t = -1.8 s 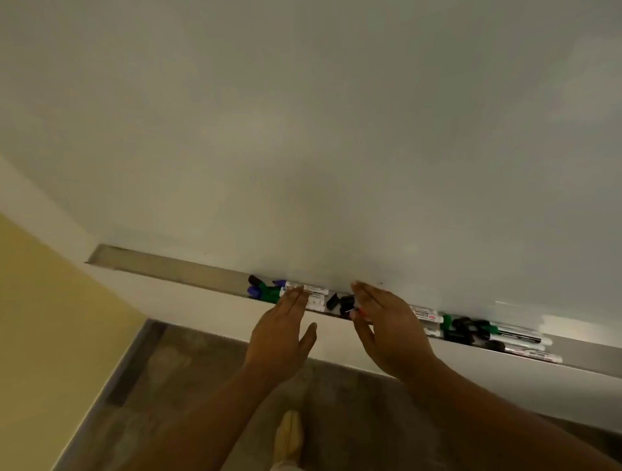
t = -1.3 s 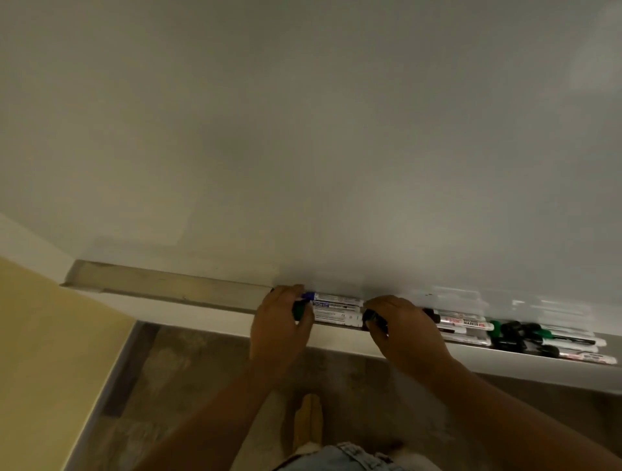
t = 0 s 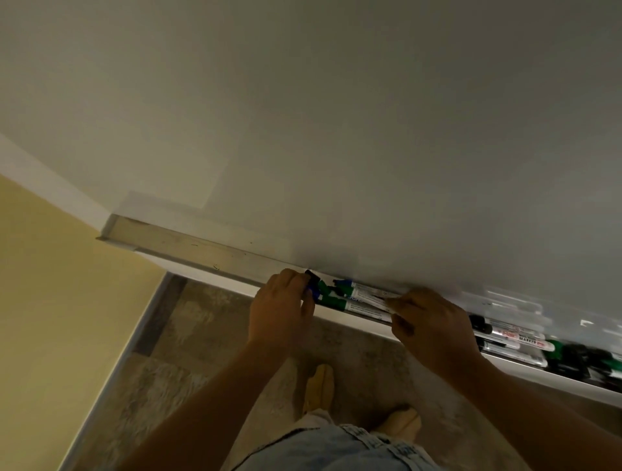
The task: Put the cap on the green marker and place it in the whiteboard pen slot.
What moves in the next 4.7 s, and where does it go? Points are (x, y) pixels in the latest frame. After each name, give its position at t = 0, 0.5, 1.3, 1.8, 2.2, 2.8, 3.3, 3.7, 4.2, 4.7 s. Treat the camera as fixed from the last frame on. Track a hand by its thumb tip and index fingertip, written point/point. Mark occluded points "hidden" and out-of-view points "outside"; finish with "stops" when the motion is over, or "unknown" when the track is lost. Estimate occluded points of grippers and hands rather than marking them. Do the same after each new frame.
green marker: (374, 300) (411, 309) (418, 317) (418, 320) (420, 328) (428, 329) (429, 327) (443, 336) (449, 365) (410, 320)
green marker cap: (325, 288) hidden hidden (322, 272) (334, 279) (373, 286) (384, 286) (403, 305) (404, 354) (375, 308)
left hand: (309, 293)/(311, 282) (315, 300)/(324, 285) (315, 298)/(321, 283) (319, 276)/(320, 265) (334, 282)/(336, 269) (370, 282)/(369, 273) (381, 286)/(377, 273) (401, 304)/(391, 295) (410, 259)/(459, 296) (392, 319)/(395, 302)
right hand: (398, 318)/(390, 302) (430, 340)/(428, 318) (433, 345)/(433, 323) (435, 345)/(434, 326) (436, 365)/(434, 333) (451, 365)/(445, 334) (455, 363)/(451, 329) (443, 351)/(441, 323) (446, 366)/(430, 349) (411, 331)/(415, 319)

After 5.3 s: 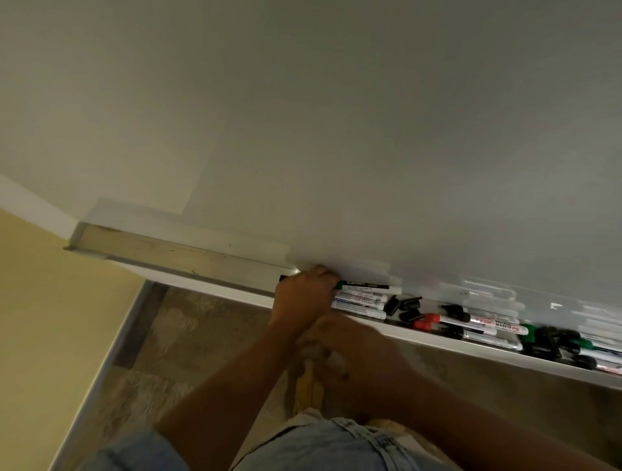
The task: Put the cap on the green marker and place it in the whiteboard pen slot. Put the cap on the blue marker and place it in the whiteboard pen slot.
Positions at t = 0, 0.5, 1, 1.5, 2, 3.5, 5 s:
green marker: (365, 287) (365, 293) (352, 291) stops
green marker: (355, 310) (355, 310) (355, 310) (352, 307) (356, 308) (432, 297) (379, 285)
green marker cap: (311, 299) (311, 299) (311, 299) (311, 299) (316, 299) (368, 278) (354, 277)
left hand: (338, 285)/(338, 278) (349, 286)/(338, 278) (304, 296)/(296, 279) (292, 293)/(294, 279) (318, 301)/(318, 285) (361, 291)/(361, 272) (319, 284)/(314, 282)
right hand: (306, 367)/(293, 343) (264, 378)/(258, 365) (360, 322)/(357, 303) (366, 330)/(367, 313) (369, 323)/(365, 306) (449, 315)/(436, 287) (399, 317)/(385, 301)

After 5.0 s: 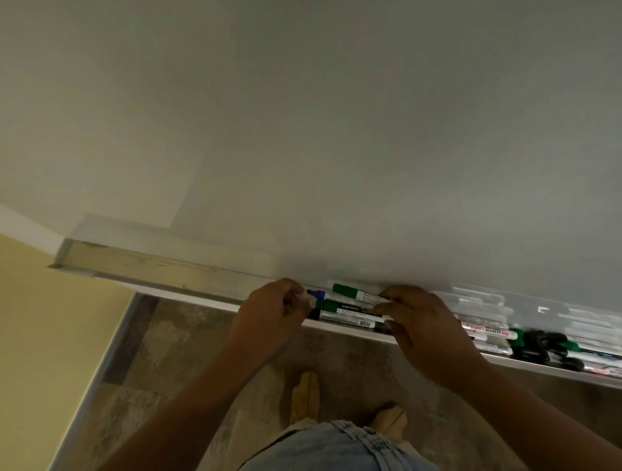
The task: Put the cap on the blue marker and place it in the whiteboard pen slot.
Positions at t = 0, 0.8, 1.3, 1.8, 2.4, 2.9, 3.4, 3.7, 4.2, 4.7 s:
green marker: (369, 297) (346, 303) stops
green marker cap: (344, 290) (320, 299) stops
blue marker cap: (279, 306) (279, 306) (277, 305) (280, 308) (302, 292) (316, 286) (312, 286) (302, 293) (296, 300) (296, 302)
black marker with blue label: (342, 319) (342, 319) (329, 320) (341, 315) (367, 304) (382, 297) (379, 299) (363, 298) (353, 309) (354, 311)
left hand: (310, 297)/(306, 295) (283, 321)/(281, 292) (276, 307)/(276, 293) (282, 310)/(284, 296) (296, 296)/(306, 281) (309, 290)/(311, 277) (304, 291)/(306, 281) (296, 299)/(295, 290) (292, 305)/(291, 297) (296, 303)/(288, 295)
right hand: (390, 327)/(376, 312) (360, 338)/(356, 321) (346, 321)/(347, 313) (359, 322)/(358, 313) (383, 332)/(383, 319) (404, 324)/(402, 307) (398, 321)/(391, 307) (380, 312)/(378, 300) (374, 325)/(374, 309) (375, 326)/(374, 311)

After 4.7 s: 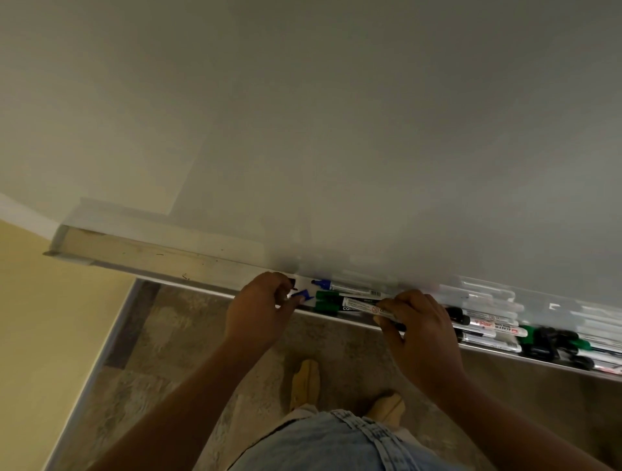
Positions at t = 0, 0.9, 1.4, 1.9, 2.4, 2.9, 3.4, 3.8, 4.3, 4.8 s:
blue marker: (345, 288) (345, 288) (345, 288) (345, 288) (345, 288) (345, 288) (345, 288) (345, 288) (345, 288) (329, 294)
blue marker cap: (300, 295) (302, 299) (302, 299) (302, 299) (302, 299) (302, 299) (301, 300) (294, 296) (303, 304) (318, 316)
black marker with blue label: (362, 307) (375, 304) (373, 308) (379, 334) (393, 331) (391, 326) (360, 317) (344, 312) stops
black marker cap: (291, 283) (299, 290) (320, 298) (329, 326) (341, 321) (357, 321) (332, 314) (321, 306) (321, 306) hidden
left hand: (300, 295)/(292, 288) (294, 299)/(297, 281) (312, 304)/(320, 285) (315, 263)/(367, 275) (339, 257)/(382, 260) (300, 294)/(297, 280) (301, 300)/(302, 291) (292, 294)/(294, 286) (303, 304)/(307, 292) (316, 314)/(319, 299)
right hand: (381, 321)/(381, 305) (398, 320)/(394, 300) (396, 319)/(390, 299) (388, 332)/(368, 309) (397, 326)/(381, 307) (400, 335)/(395, 318) (374, 324)/(371, 310) (363, 317)/(363, 306) (369, 318)/(366, 296) (349, 318)/(345, 304)

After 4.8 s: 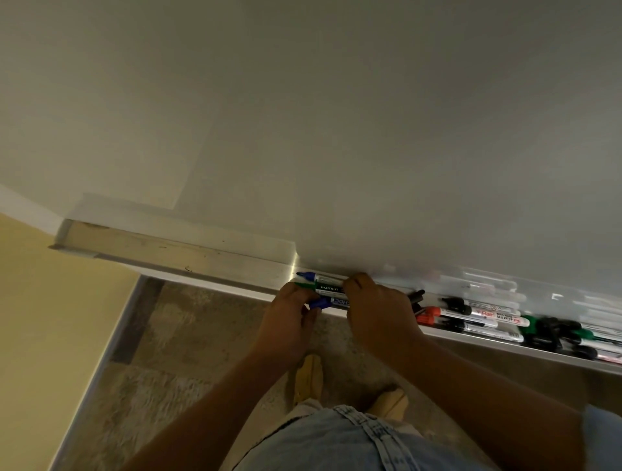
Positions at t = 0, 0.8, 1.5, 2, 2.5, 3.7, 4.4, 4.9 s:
blue marker: (329, 280) (329, 279) (311, 270) (274, 276) (270, 269) (416, 314) (411, 312) (387, 271)
blue marker cap: (319, 303) (333, 303) hidden hidden hidden (346, 297) (363, 305) (339, 263)
left hand: (317, 305)/(321, 290) (332, 307)/(333, 282) (331, 310)/(332, 294) (320, 330)/(319, 322) (320, 326)/(321, 324) (334, 299)/(348, 278) (348, 306)/(355, 285) (324, 269)/(329, 252)
right hand: (350, 309)/(346, 295) (352, 303)/(352, 295) (318, 278)/(323, 288) (294, 277)/(292, 287) (288, 286)/(290, 293) (403, 325)/(388, 301) (411, 318)/(396, 303) (409, 286)/(409, 268)

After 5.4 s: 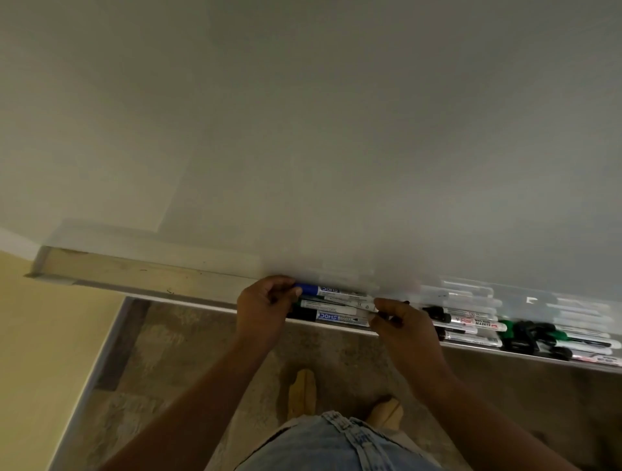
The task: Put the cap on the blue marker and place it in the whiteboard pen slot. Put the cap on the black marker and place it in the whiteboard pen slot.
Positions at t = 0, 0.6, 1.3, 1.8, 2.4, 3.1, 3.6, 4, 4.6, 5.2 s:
green marker: (328, 306) (322, 304) (313, 306) stops
green marker: (345, 301) (327, 297) (319, 294) stops
blue marker: (337, 294) (320, 293) (309, 299) stops
blue marker cap: (306, 289) (288, 288) (280, 293) stops
black marker with blue label: (334, 317) (327, 314) (319, 315) stops
black marker cap: (304, 314) (301, 312) (285, 310) stops
black marker with red lettering: (468, 321) (468, 321) (468, 321) (454, 320) (472, 316) (505, 323) (548, 339) (537, 341) (579, 401) (501, 349)
black marker cap: hidden hidden (377, 318) (377, 318) (376, 315) (410, 312) (458, 325) (466, 331) (538, 396) (468, 346)
left hand: (298, 291)/(295, 283) (300, 295)/(287, 283) (304, 309)/(280, 279) (401, 333)/(393, 319) (379, 316)/(372, 317) (408, 317)/(410, 306) (461, 335)/(470, 316) (469, 339)/(472, 318) (531, 352)/(577, 349) (478, 331)/(474, 346)
right hand: (370, 316)/(373, 297) (349, 319)/(351, 299) (434, 330)/(430, 311) (491, 338)/(488, 323) (506, 333)/(507, 321) (535, 353)/(542, 333) (605, 357)/(594, 338) (594, 360)/(576, 340) outside/(619, 411) (526, 362)/(528, 346)

